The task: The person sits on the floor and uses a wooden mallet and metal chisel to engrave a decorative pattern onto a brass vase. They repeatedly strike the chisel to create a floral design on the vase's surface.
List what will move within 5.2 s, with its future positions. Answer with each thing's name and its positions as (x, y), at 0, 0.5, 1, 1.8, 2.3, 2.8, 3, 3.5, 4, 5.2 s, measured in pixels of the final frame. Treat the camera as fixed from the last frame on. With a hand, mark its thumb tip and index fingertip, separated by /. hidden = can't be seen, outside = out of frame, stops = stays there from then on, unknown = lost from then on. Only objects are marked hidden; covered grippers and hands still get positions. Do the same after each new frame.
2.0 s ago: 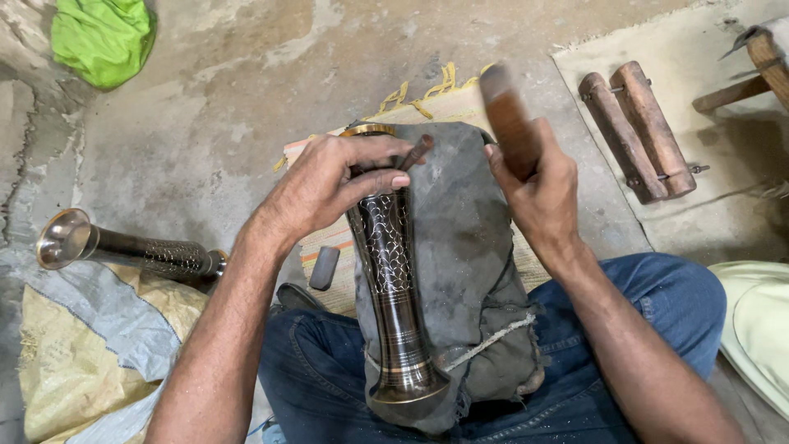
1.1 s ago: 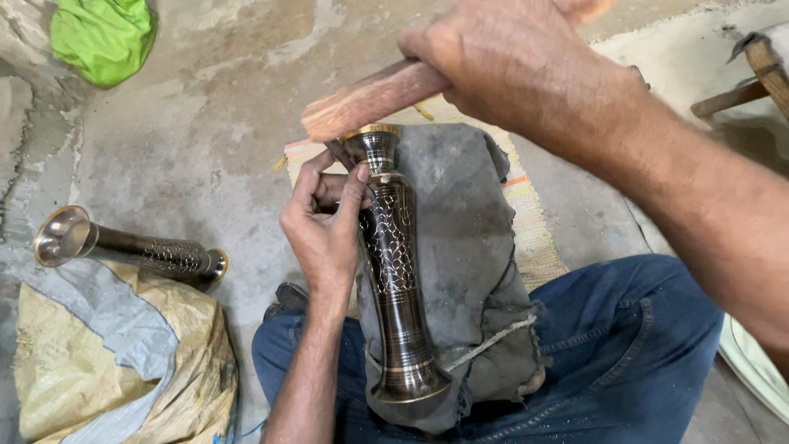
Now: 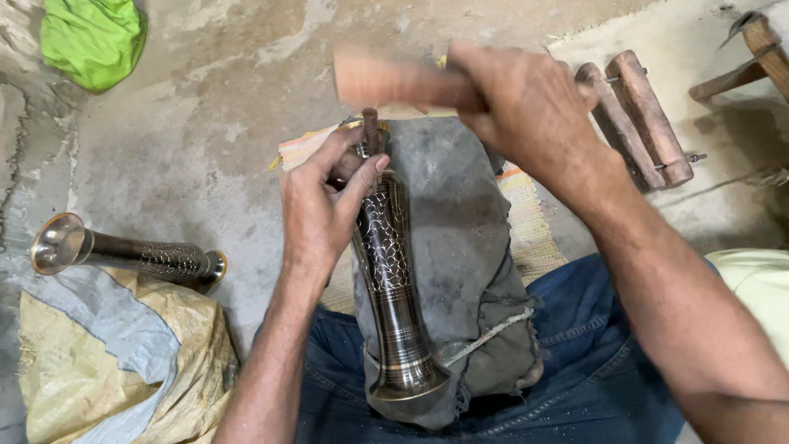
wooden mallet stick: (454, 89) (512, 142) (471, 128) (439, 102) (484, 133) (477, 137) (472, 136) (479, 129) (432, 159) (361, 123)
small metal chisel: (371, 144) (408, 154) (377, 161) (355, 175) (237, 211) (317, 211) (322, 214) (328, 220) (307, 222) (328, 207)
left hand: (380, 164)/(364, 131) (404, 179)/(401, 143) (380, 176)/(367, 141) (370, 182)/(350, 160) (247, 214)/(237, 208) (321, 208)/(320, 208) (327, 212)/(325, 210) (331, 217)/(329, 213) (320, 224)/(309, 217) (345, 219)/(319, 201)
right hand: (462, 99)/(470, 74) (498, 179)/(511, 155) (487, 142)/(485, 112) (443, 103)/(437, 78) (471, 159)/(492, 141) (455, 150)/(478, 144) (449, 150)/(472, 146) (457, 148)/(477, 138) (444, 178)/(432, 131) (374, 121)/(357, 103)

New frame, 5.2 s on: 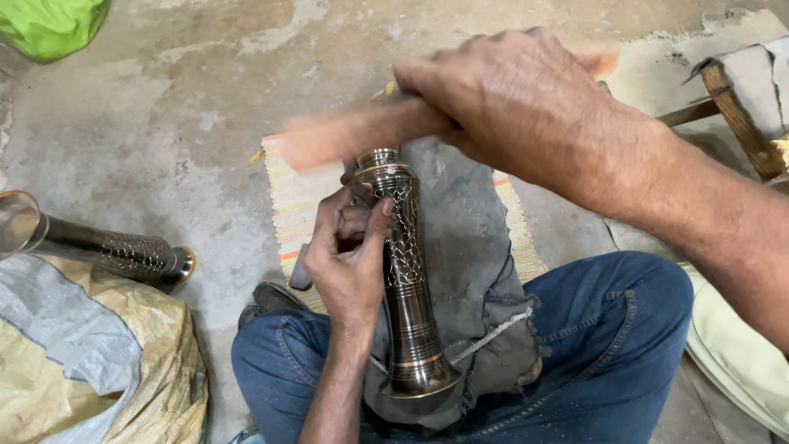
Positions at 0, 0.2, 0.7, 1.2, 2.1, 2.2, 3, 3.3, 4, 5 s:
wooden mallet stick: (432, 111) (457, 109) (506, 144) (510, 200) (520, 221) (521, 222) (557, 217) (546, 182) (471, 118) (418, 98)
small metal chisel: (366, 195) (379, 186) (418, 186) (444, 210) (446, 202) (452, 208) (450, 218) (436, 205) (378, 190) (364, 195)
left hand: (384, 209)/(357, 188) (395, 205)/(373, 177) (423, 212)/(408, 176) (444, 230)/(448, 193) (441, 226)/(447, 189) (446, 229)/(454, 193) (438, 240)/(450, 207) (428, 230)/(436, 195) (390, 208)/(378, 173) (380, 209)/(364, 188)
right hand: (444, 111)/(434, 90) (467, 121)/(458, 86) (509, 171)/(510, 147) (508, 213)/(523, 191) (507, 220)/(519, 200) (509, 220)/(521, 200) (528, 213)/(546, 204) (521, 209)/(536, 185) (482, 145)/(493, 107) (441, 121)/(432, 94)

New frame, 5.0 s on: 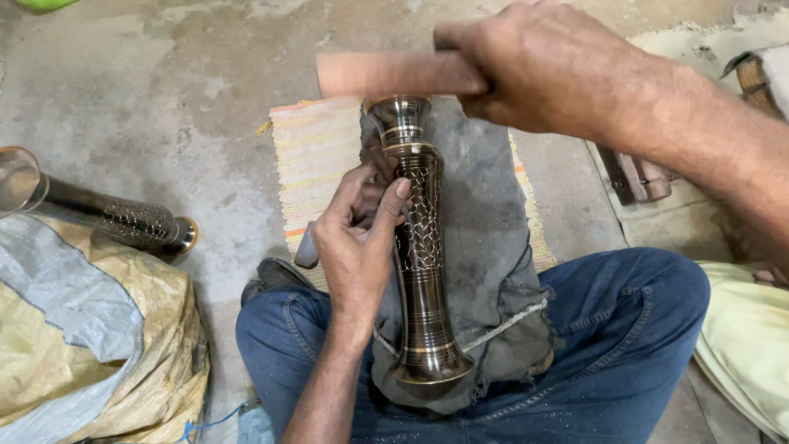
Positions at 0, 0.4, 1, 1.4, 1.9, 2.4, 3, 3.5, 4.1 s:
wooden mallet stick: (450, 72) (429, 84) (443, 104) (494, 154) (531, 165) (509, 118) (489, 110) (512, 141) (498, 169)
small metal chisel: (386, 173) (366, 196) (369, 213) (428, 167) (451, 182) (422, 171) (406, 173) (445, 179) (415, 161)
left hand: (402, 188)/(386, 166) (386, 200)/(364, 194) (386, 207)/(362, 223) (435, 190)/(420, 148) (454, 202)/(448, 169) (429, 194)/(413, 158) (420, 187)/(400, 161) (452, 200)/(442, 163) (428, 181)/(413, 150)
right hand: (473, 98)/(466, 68) (441, 95)/(415, 69) (446, 112)/(432, 88) (496, 166)/(494, 140) (534, 160)/(550, 144) (515, 144)/(519, 121) (503, 125)/(504, 101) (514, 160)/(521, 133) (493, 187)/(503, 145)

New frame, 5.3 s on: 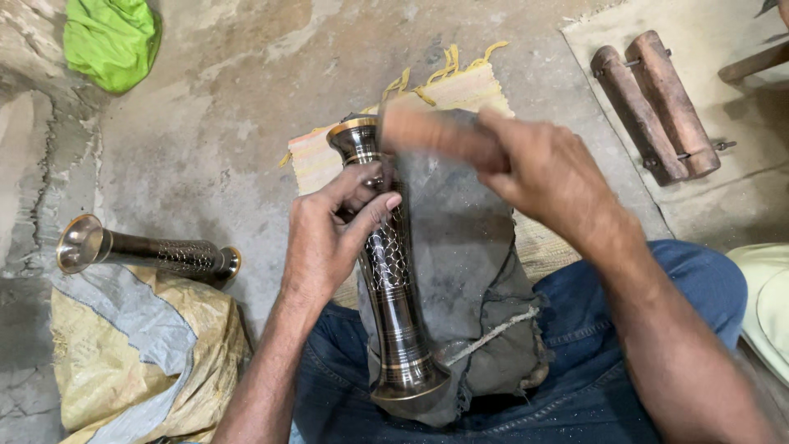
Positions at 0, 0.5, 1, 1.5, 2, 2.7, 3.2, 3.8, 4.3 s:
wooden mallet stick: (475, 146) (503, 196) (499, 204) (500, 197) (501, 215) (520, 158) (475, 155) (465, 179) (445, 117)
small metal chisel: (386, 183) (419, 200) (425, 219) (405, 188) (419, 225) (395, 190) (381, 189) (347, 200) (345, 216)
left hand: (393, 201)/(379, 164) (414, 223)/(422, 189) (417, 239)/(432, 210) (401, 212)/(410, 175) (404, 238)/(422, 216) (389, 216)/(388, 178) (384, 212)/(374, 173) (366, 213)/(340, 193) (364, 218)/(336, 213)
right hand: (483, 168)/(487, 144) (498, 208)/(511, 179) (501, 202)/(509, 187) (492, 197)/(503, 179) (496, 192)/(514, 194) (487, 173)/(510, 147) (488, 178)/(488, 142) (473, 191)/(465, 163) (437, 107)/(411, 94)

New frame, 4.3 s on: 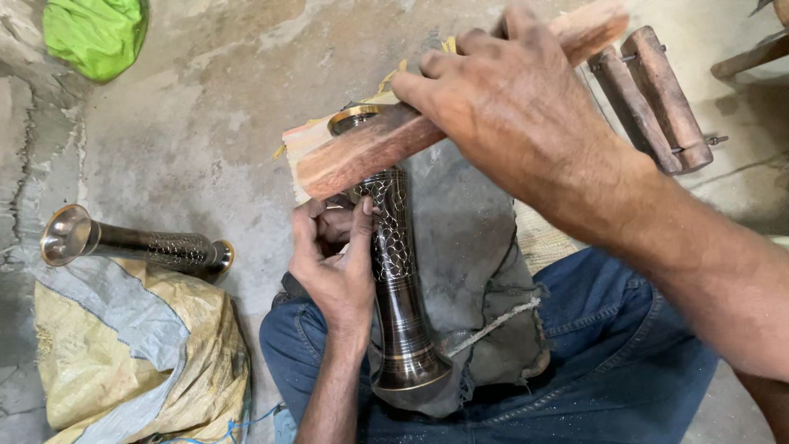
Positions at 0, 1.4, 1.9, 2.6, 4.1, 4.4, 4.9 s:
wooden mallet stick: (450, 105) (494, 191) (515, 183) (494, 180) (379, 143) (380, 161) (387, 131)
small metal chisel: (345, 205) (419, 194) (424, 197) (408, 188) (340, 208) (346, 209) (324, 190)
dark engraved brass vase: (391, 252) (391, 252) (391, 252) (391, 252) (371, 250) (381, 251) (366, 244)
left hand: (364, 207)/(336, 202) (416, 215)/(422, 175) (411, 218)/(424, 188) (406, 209)/(412, 172) (344, 214)/(337, 209) (350, 207)/(345, 204) (335, 201)/(317, 184)
right hand: (442, 94)/(417, 80) (497, 201)/(502, 177) (492, 187)/(513, 180) (508, 196)/(507, 167) (355, 201)/(362, 99) (354, 212)/(352, 128) (353, 167)/(367, 114)

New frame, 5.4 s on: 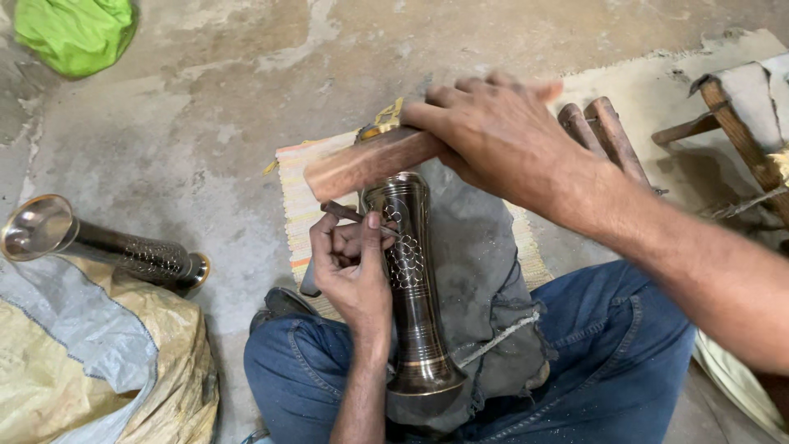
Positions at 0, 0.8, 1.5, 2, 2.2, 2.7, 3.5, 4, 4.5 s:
wooden mallet stick: (425, 139) (394, 120) (433, 116) (464, 117) (478, 126) (508, 200) (519, 232) (518, 234) (513, 380)
small metal chisel: (359, 218) (359, 225) (368, 215) (381, 208) (395, 193) (451, 204) (460, 207) (461, 223) (382, 169)
left hand: (373, 220)/(349, 214) (375, 223)/(349, 229) (383, 218)/(359, 218) (396, 216)/(373, 211) (409, 213)/(390, 187) (450, 226)/(450, 188) (459, 230)/(465, 195) (453, 242)/(465, 215) (390, 186)/(385, 159)
right hand: (434, 144)/(411, 113) (410, 113)/(378, 101) (430, 110)/(411, 95) (461, 111)/(453, 102) (482, 136)/(476, 108) (507, 220)/(518, 193) (511, 230)/(527, 213) (516, 224)/(528, 216) (510, 414)/(465, 386)

